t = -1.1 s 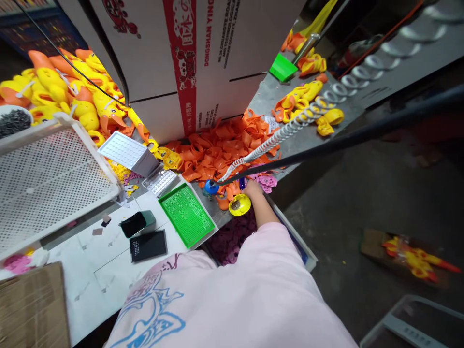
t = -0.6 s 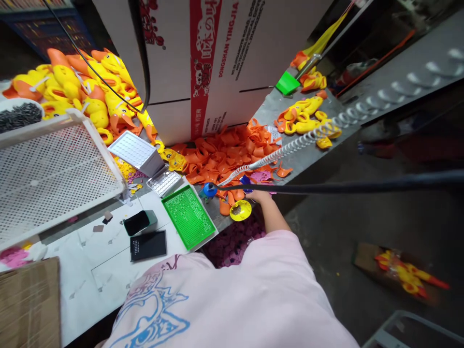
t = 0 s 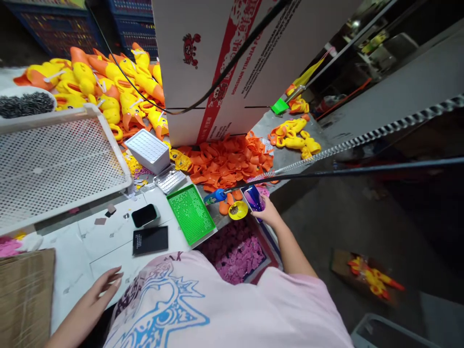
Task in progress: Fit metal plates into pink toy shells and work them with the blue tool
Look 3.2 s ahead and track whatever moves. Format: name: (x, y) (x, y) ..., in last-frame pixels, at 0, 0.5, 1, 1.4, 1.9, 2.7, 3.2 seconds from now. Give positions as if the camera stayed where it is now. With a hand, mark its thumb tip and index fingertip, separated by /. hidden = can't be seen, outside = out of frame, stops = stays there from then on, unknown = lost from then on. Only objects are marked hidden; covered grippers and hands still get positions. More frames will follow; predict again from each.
smartphone: (253, 198) (189, 251) (82, 267) (85, 278) (82, 280) (200, 239) (263, 212)
left hand: (120, 277)/(121, 271) (146, 301)/(156, 264) (72, 305)/(84, 251) (76, 315)/(85, 256) (65, 316)/(78, 257) (173, 282)/(172, 243) (162, 275)/(162, 261)
right hand: (251, 213)/(257, 194) (189, 290)/(191, 237) (92, 306)/(106, 240) (84, 265)/(99, 235) (101, 259)/(98, 249) (218, 228)/(210, 219) (263, 208)/(267, 208)

